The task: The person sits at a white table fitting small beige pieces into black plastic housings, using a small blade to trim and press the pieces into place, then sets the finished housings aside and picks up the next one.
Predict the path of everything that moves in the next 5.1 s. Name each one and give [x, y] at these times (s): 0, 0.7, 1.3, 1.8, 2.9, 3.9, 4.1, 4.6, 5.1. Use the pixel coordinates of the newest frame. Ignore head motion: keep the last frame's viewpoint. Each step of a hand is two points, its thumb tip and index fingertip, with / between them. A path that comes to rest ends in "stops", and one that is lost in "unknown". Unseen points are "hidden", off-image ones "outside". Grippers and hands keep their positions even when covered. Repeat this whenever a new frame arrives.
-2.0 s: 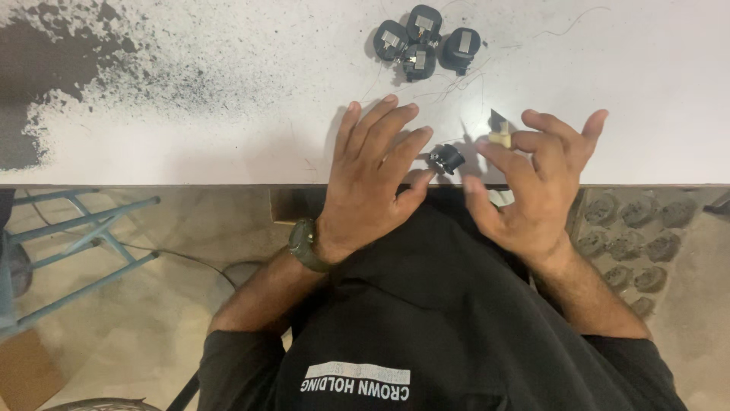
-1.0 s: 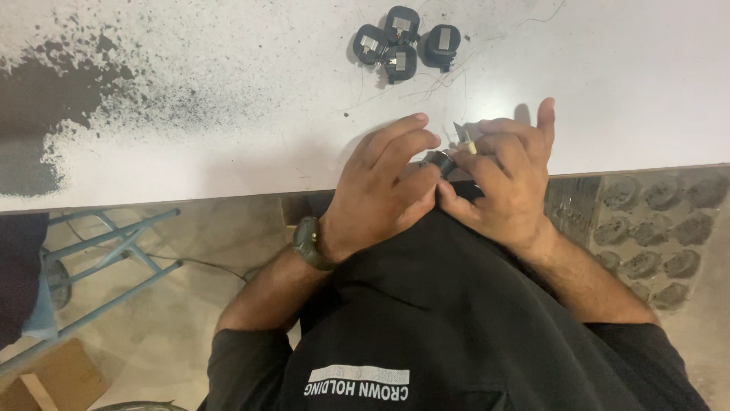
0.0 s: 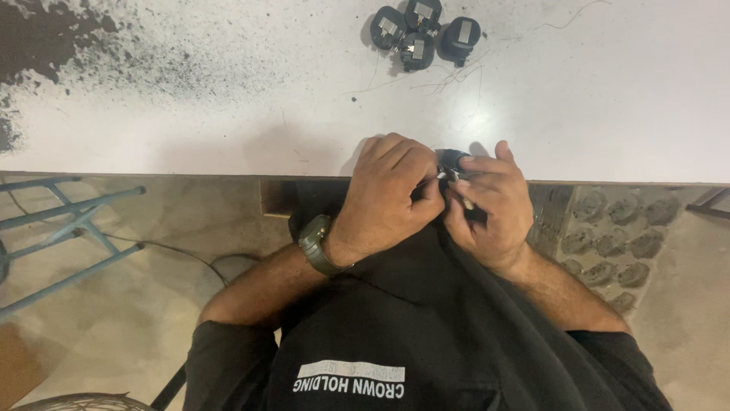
small blade with beige taped handle: [462, 192] [587, 105] [483, 107] [487, 127] [468, 183] [459, 184] [460, 179] [460, 173] [484, 122]
black plastic housing: [452, 163] [585, 88] [619, 62] stops
black plastic housing: [460, 39] [452, 31] [456, 138] [461, 150] [455, 147] [451, 148] [453, 148] [453, 146] [459, 145]
left hand: [431, 181]/[428, 176] [449, 67]/[466, 31] [457, 131]/[468, 105] [452, 159]/[462, 141] [435, 165]/[438, 161] [434, 164]/[434, 155] [433, 164]/[435, 156] [427, 162]/[427, 150] [447, 154]/[445, 142]
right hand: [452, 191]/[462, 187] [576, 121]/[582, 108] [452, 153]/[470, 122] [457, 164]/[481, 146] [460, 175]/[469, 173] [453, 182]/[463, 185] [457, 177]/[463, 181] [463, 173]/[465, 173] [452, 162]/[468, 138]

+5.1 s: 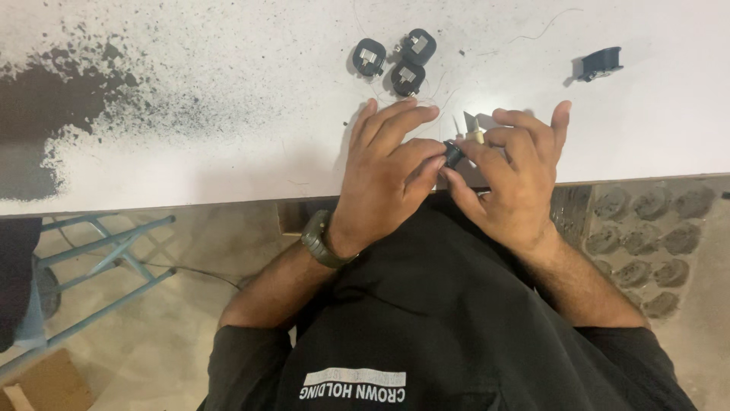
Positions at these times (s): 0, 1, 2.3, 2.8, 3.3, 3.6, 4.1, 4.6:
small blade with beige taped handle: [476, 130] [484, 145] [452, 190] [477, 182] [530, 128] [506, 124] [483, 138] [488, 184]
black plastic housing: [452, 154] [444, 162] [435, 163] [455, 152] [567, 78] stops
black plastic housing: [407, 78] [407, 78] [407, 78] [407, 78] [406, 76] [449, 134] [453, 156] [447, 155]
left hand: [441, 164]/[437, 153] [429, 172]/[418, 169] [423, 178]/[413, 173] [425, 176]/[419, 168] [425, 85]/[390, 84] [443, 148]/[447, 117] [437, 178]/[437, 173] [445, 180]/[431, 166]
right hand: [449, 171]/[462, 146] [461, 177]/[468, 160] [448, 193]/[459, 192] [475, 173]/[480, 172] [532, 149]/[518, 142] [491, 164]/[486, 139] [451, 174]/[472, 152] [479, 187]/[494, 177]

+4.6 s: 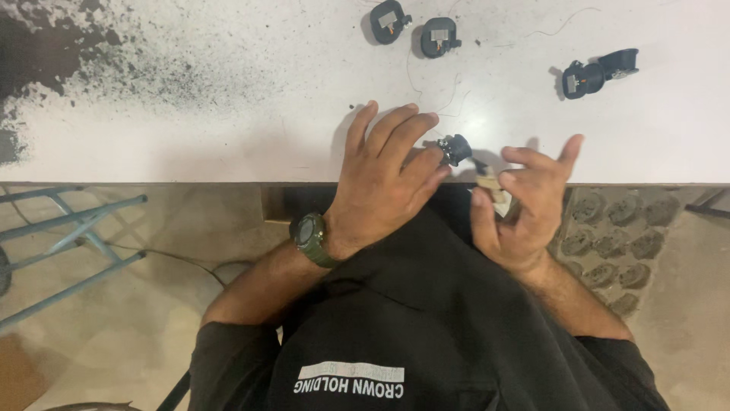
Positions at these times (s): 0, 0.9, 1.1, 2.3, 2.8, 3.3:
small blade with beige taped handle: [488, 182] [463, 184] [462, 183] [454, 176] [470, 133] [468, 139]
black plastic housing: [455, 150] [452, 152] [449, 151] [442, 150] [443, 154] [440, 159]
left hand: [446, 175]/[434, 159] [436, 163]/[433, 160] [433, 163]/[429, 163] [418, 167]/[416, 160] [426, 164]/[426, 155] [422, 167]/[425, 161]
right hand: [479, 184]/[495, 176] [457, 180]/[467, 178] [458, 184]/[470, 186] [459, 175]/[460, 177] [439, 168]/[457, 146] [436, 171]/[455, 151]

